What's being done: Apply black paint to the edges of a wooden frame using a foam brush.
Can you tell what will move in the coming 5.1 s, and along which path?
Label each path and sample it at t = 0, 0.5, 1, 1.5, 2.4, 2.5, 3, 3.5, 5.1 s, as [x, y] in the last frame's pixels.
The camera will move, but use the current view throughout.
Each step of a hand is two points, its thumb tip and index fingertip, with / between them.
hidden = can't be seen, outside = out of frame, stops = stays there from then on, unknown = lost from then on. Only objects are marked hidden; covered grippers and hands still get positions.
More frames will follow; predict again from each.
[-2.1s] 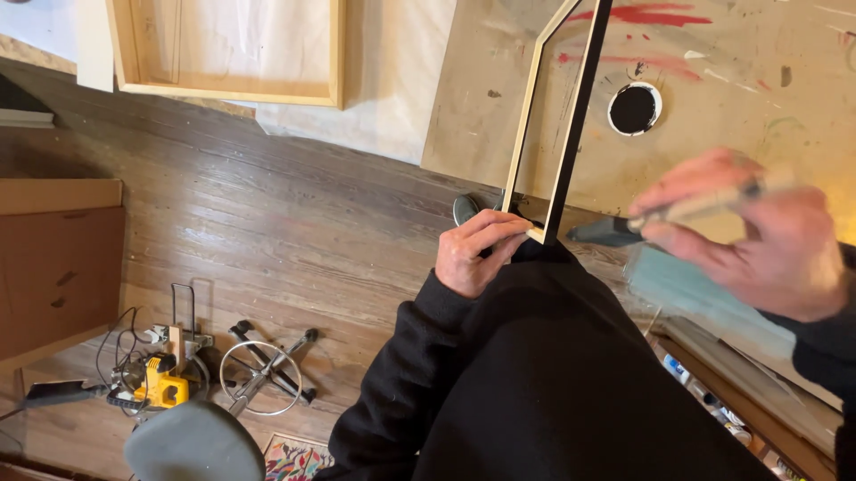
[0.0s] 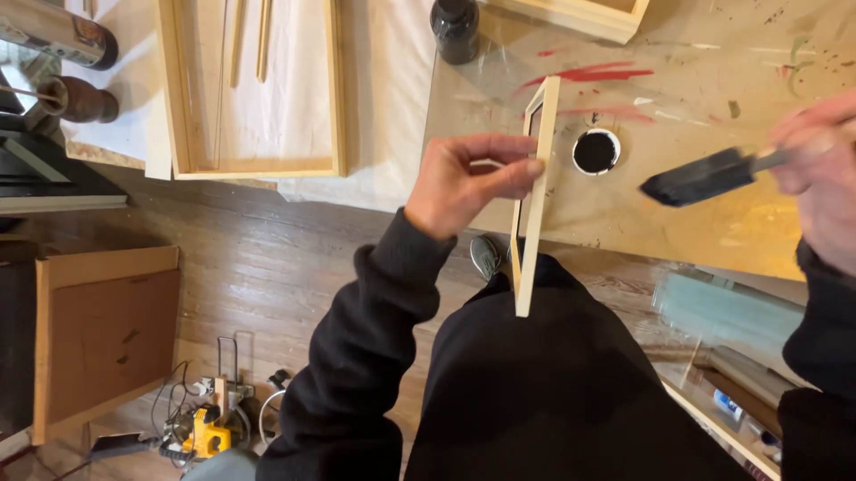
thin rectangular wooden frame: [535, 194] [530, 174] [526, 178] [523, 172] [522, 181] stops
black foam brush with wooden handle: hidden [599, 107] [595, 108] [629, 235] [592, 349] [601, 303] [630, 255] [595, 235] hidden
left hand: [529, 167]/[533, 147] [533, 143]/[535, 128] [515, 280]/[513, 257] [519, 280]/[520, 266] [520, 279]/[519, 266] [521, 280]/[521, 266] [518, 280]/[519, 266] [519, 282]/[520, 268] [512, 287]/[515, 273]

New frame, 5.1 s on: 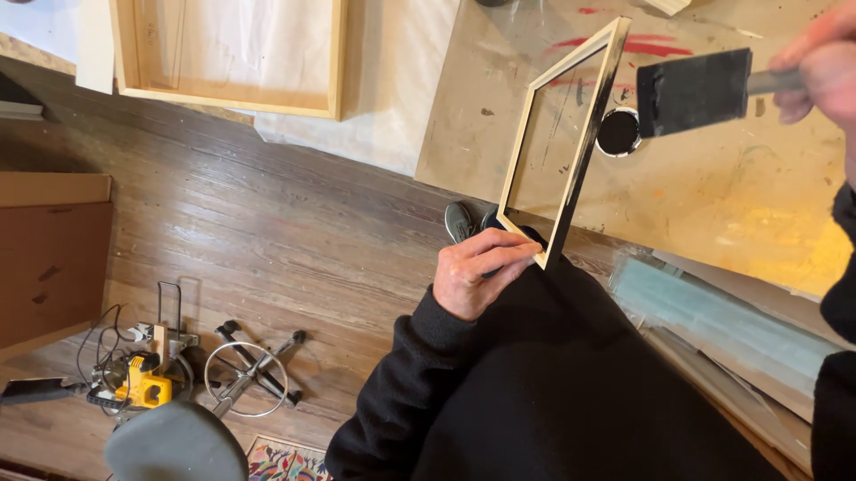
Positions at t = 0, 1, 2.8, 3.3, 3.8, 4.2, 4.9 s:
black foam brush with wooden handle: hidden [663, 184] outside [705, 6] [700, 34] [670, 201] [667, 148]
left hand: [527, 260]/[535, 246] [533, 257]/[541, 244] [527, 257]/[533, 244] [536, 256]/[543, 242] [540, 254]/[548, 241] [542, 253]/[548, 238] [544, 250]/[551, 234]

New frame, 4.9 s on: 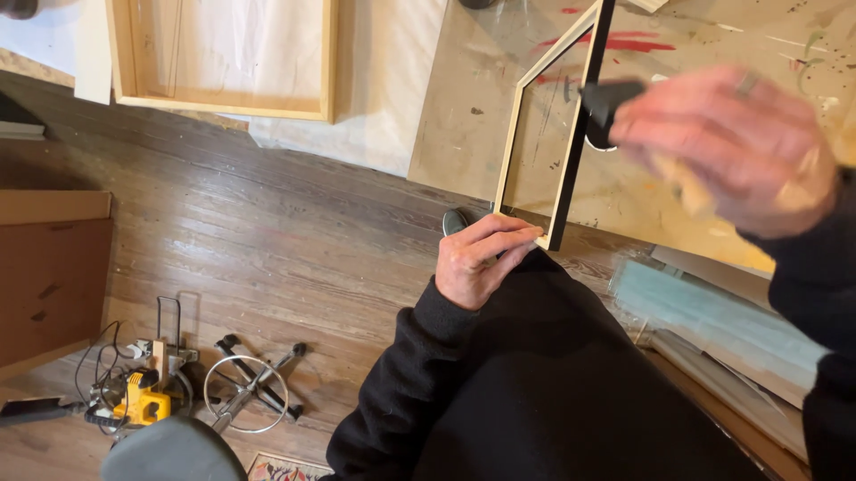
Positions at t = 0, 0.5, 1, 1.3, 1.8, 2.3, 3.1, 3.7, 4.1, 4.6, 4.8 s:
thin rectangular wooden frame: [551, 134] [550, 125] [543, 121] [545, 134] [549, 136] [544, 137] [575, 198] [531, 156] [498, 157] [481, 162] [475, 159]
black foam brush with wooden handle: [639, 136] [713, 330] [721, 202] [679, 206] [625, 177] [610, 172] [742, 151] [713, 137] [689, 127] [721, 146] [711, 144]
left hand: [531, 244]/[536, 229] [534, 235]/[539, 219] [537, 241]/[543, 225] [541, 249]/[547, 233] [541, 249]/[534, 229] [524, 239]/[523, 223] [521, 249]/[536, 230] [534, 278]/[541, 265] [526, 276]/[525, 249] [473, 231]/[472, 208] [459, 222]/[459, 196]
right hand: [631, 161]/[625, 136] [718, 332]/[711, 315] [630, 264]/[700, 219] [569, 280]/[670, 212] [553, 265]/[633, 165] [551, 263]/[618, 157] [677, 213]/[751, 158] [730, 137]/[734, 121] [695, 125]/[685, 122] [733, 144]/[723, 142] [727, 144]/[720, 142]

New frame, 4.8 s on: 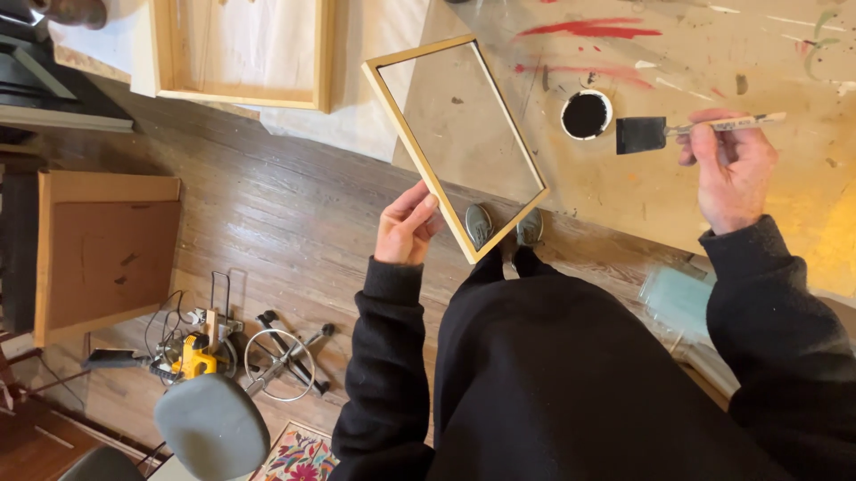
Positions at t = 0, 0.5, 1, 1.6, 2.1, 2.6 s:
black foam brush with wooden handle: [685, 130] [680, 128] [655, 144] [638, 144] stops
left hand: [429, 201]/[432, 178] [415, 189]/[419, 170] [407, 185]/[410, 174] [386, 213]/[428, 182] [483, 291]/[459, 240] [402, 345]/[375, 329]
right hand: [698, 129]/[694, 127] [706, 136]/[699, 133] [664, 161]/[675, 145] [642, 167]/[652, 141] [545, 243]/[470, 257] [458, 319]/[406, 340]

